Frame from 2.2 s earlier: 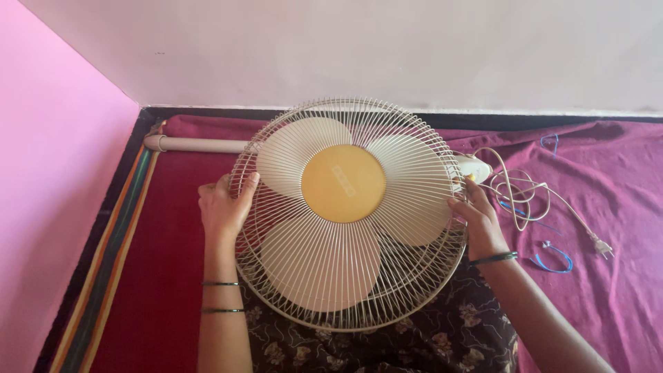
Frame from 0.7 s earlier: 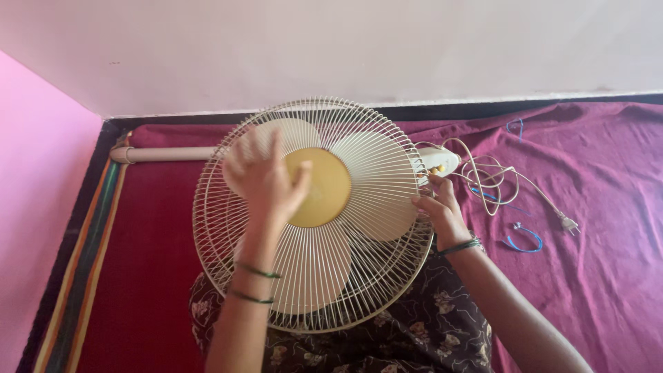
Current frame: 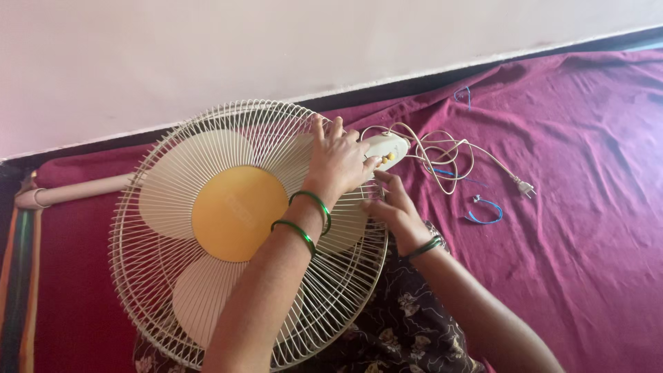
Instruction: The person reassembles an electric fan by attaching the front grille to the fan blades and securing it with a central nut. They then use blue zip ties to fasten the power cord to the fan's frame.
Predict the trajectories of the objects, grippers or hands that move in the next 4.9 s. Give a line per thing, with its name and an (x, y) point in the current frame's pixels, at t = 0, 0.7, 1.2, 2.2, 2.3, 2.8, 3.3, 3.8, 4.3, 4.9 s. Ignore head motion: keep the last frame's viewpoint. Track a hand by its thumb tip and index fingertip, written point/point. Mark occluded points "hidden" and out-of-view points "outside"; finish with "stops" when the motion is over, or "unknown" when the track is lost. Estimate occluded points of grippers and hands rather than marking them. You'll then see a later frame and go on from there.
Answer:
white wire fan grille with yellow hub: (239, 212) (238, 216) (240, 216) (236, 217) (237, 216) (237, 215) (233, 217) (228, 221) (240, 213) (239, 216)
blue zip tie: (443, 172) (443, 172) (443, 172) (443, 172) (443, 172) (449, 154) (458, 124) (375, 175) stops
left hand: (379, 161)/(362, 150) (381, 161)/(365, 152) (380, 158)/(373, 131) (366, 150)/(367, 117) (367, 150)/(367, 118) (367, 151)/(367, 118) (344, 136)/(332, 100) (105, 213)/(108, 229) (114, 223)/(116, 223) (120, 222)/(109, 226)
right hand: (367, 203)/(372, 175) (460, 164)/(456, 157) (447, 172)/(454, 165) (456, 154)/(455, 149) (451, 170)/(447, 163) (449, 174)/(452, 170) (457, 118)/(454, 117) (369, 157)/(362, 158) (373, 158)/(372, 158) (369, 160)/(365, 159)

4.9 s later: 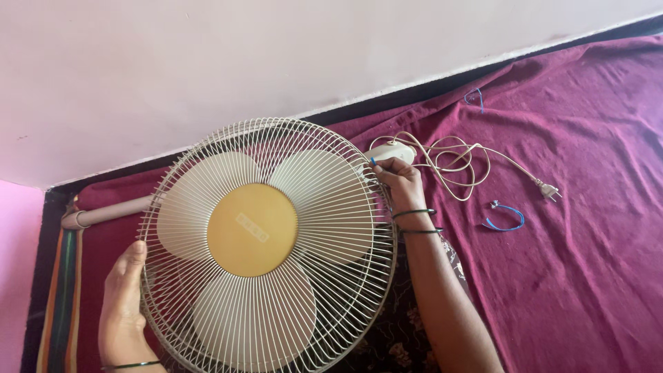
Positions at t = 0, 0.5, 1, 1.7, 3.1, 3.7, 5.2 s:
blue zip tie: (379, 178) (382, 185) (378, 182) (374, 175) (372, 182) (370, 160) (365, 162)
left hand: (143, 241)/(136, 244) (151, 254)/(137, 242) (149, 255)/(133, 242) (366, 152)/(361, 132) (357, 157)/(354, 146) (356, 156)/(352, 130) (354, 154)/(346, 139)
right hand: (376, 167)/(372, 165) (377, 171)/(373, 169) (373, 170)/(370, 167) (375, 172)/(373, 168) (369, 169)/(365, 162) (379, 149)/(375, 149) (373, 150)/(367, 150)

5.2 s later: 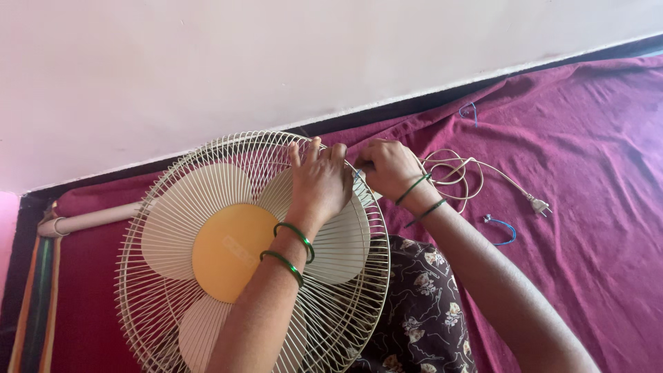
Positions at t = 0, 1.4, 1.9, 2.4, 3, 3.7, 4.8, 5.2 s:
blue zip tie: (357, 177) (362, 184) (362, 186) (369, 200) (371, 186) (358, 161) (358, 161) (357, 167)
left hand: (347, 169)/(339, 153) (342, 171)/(334, 156) (342, 170)/(335, 159) (341, 171)/(335, 158) (341, 171)/(335, 157) (341, 171)/(334, 153) (357, 172)/(356, 163) (358, 168)/(355, 167)
right hand: (366, 166)/(360, 165) (369, 185)/(357, 169) (389, 196)/(368, 182) (366, 186)/(364, 178) (363, 187)/(361, 179) (352, 176)/(360, 174) (358, 175)/(359, 171) (367, 178)/(360, 170)

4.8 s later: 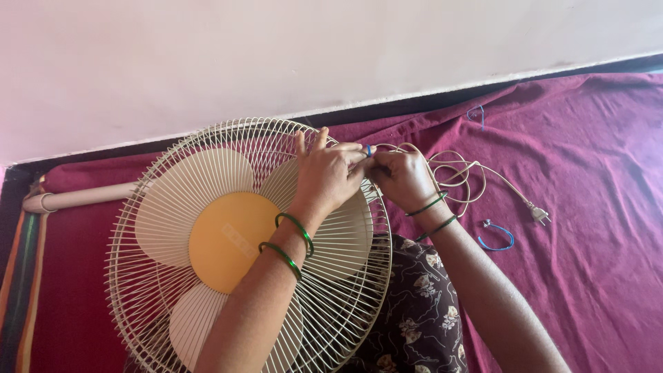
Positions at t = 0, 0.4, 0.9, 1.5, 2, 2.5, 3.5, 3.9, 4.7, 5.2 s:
blue zip tie: (370, 154) (369, 160) (364, 164) (360, 169) (365, 168) (372, 184) (365, 179) (364, 190) (375, 182) (382, 172)
left hand: (369, 165)/(367, 156) (370, 162)/(367, 160) (370, 166)/(367, 164) (364, 170)/(365, 167) (371, 169)/(371, 166) (351, 165)/(362, 126) (370, 182)/(366, 135) (364, 181)/(371, 163) (366, 171)/(372, 172) (370, 174)/(373, 171)
right hand: (369, 169)/(370, 164) (377, 173)/(370, 163) (364, 174)/(351, 161) (373, 171)/(368, 169) (372, 176)/(365, 158) (373, 172)/(366, 166) (369, 173)/(359, 142) (370, 171)/(373, 119) (390, 181)/(383, 177) (391, 181)/(379, 169)

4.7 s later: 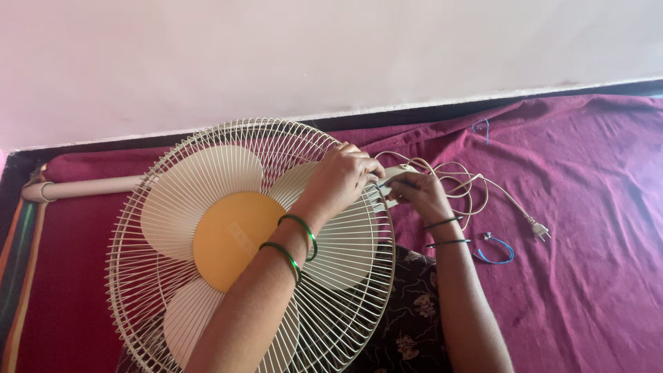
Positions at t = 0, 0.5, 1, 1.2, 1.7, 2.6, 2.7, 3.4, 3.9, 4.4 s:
white wire fan grille with yellow hub: (240, 240) (240, 242) (239, 240) (240, 239) (245, 237) (244, 235) (245, 235) (244, 236) (247, 226) (247, 227)
blue zip tie: (381, 186) (389, 177) (378, 175) (377, 178) (382, 177) (379, 175) (380, 176) (385, 179) (385, 170) (385, 172)
left hand: (374, 175)/(380, 176) (378, 178)/(380, 175) (375, 178)/(375, 171) (376, 176)/(377, 173) (378, 175)/(384, 172) (375, 170)/(380, 163) (376, 171)/(380, 164) (374, 167)/(370, 165) (381, 158)/(376, 162) (380, 169)/(382, 166)
right hand: (395, 186)/(388, 183) (397, 187)/(386, 174) (384, 168)/(384, 163) (381, 163)/(380, 158) (397, 159)/(390, 152) (387, 166)/(386, 163) (392, 165)/(389, 165) (399, 168)/(393, 172) (390, 171)/(391, 169) (396, 163)/(393, 161)

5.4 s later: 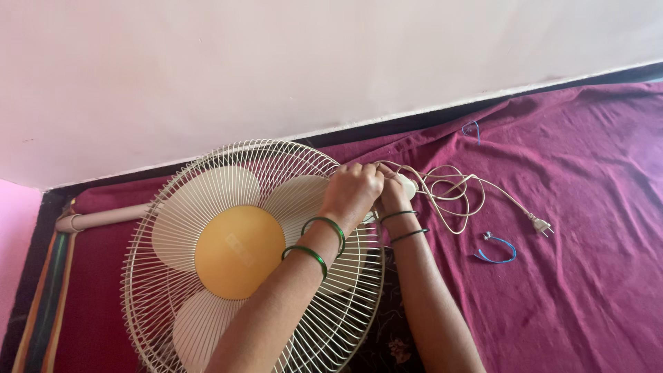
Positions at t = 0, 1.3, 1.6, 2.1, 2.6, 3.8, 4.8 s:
white wire fan grille with yellow hub: (240, 252) (239, 248) (237, 249) (240, 250) (241, 253) (234, 258) (228, 257)
blue zip tie: hidden (366, 180) (368, 188) (364, 192) (358, 180) (349, 174) (349, 174)
blue zip tie: (502, 250) (502, 250) (502, 250) (502, 250) (502, 250) (492, 246) (173, 263)
left hand: (366, 183)/(370, 180) (373, 185)/(368, 183) (371, 177)/(367, 179) (348, 166)/(347, 162) (350, 145)/(342, 128) (282, 292)/(260, 243) (238, 279)/(211, 254)
right hand: (375, 172)/(368, 167) (375, 189)/(373, 190) (379, 191)/(376, 193) (375, 199)/(372, 201) (372, 196)/(379, 179) (483, 254)/(484, 245) (185, 228)/(189, 221)

